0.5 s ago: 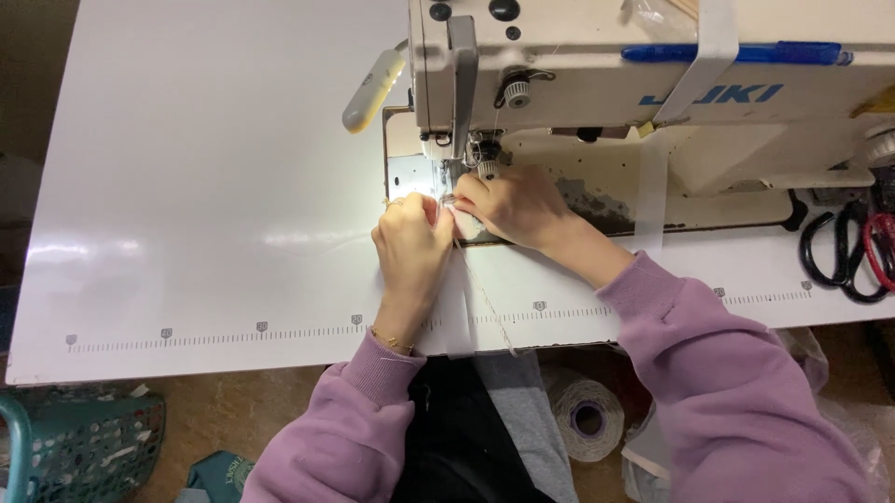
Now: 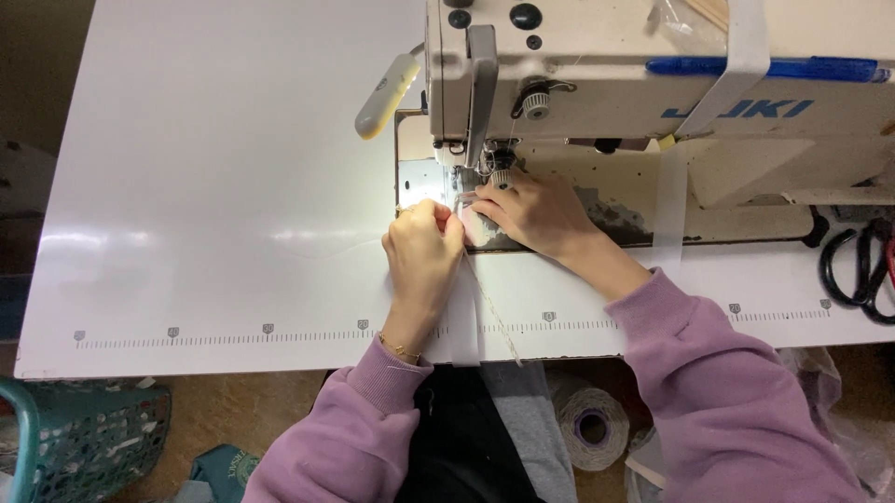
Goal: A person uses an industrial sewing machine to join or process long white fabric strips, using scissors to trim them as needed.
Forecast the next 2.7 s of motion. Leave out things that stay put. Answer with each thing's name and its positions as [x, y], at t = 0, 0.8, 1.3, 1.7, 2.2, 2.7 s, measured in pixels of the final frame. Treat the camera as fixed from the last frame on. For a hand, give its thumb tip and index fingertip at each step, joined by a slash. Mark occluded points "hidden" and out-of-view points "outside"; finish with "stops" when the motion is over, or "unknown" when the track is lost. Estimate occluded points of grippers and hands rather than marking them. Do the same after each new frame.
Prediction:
white fabric strip: [463, 305] [456, 322] [447, 333] [443, 345] [439, 348] [469, 303]
left hand: [449, 221]/[447, 225] [450, 220]/[454, 229] [451, 225]/[455, 227] [484, 243]/[472, 222] [465, 240]/[462, 231] [470, 227]/[453, 216]

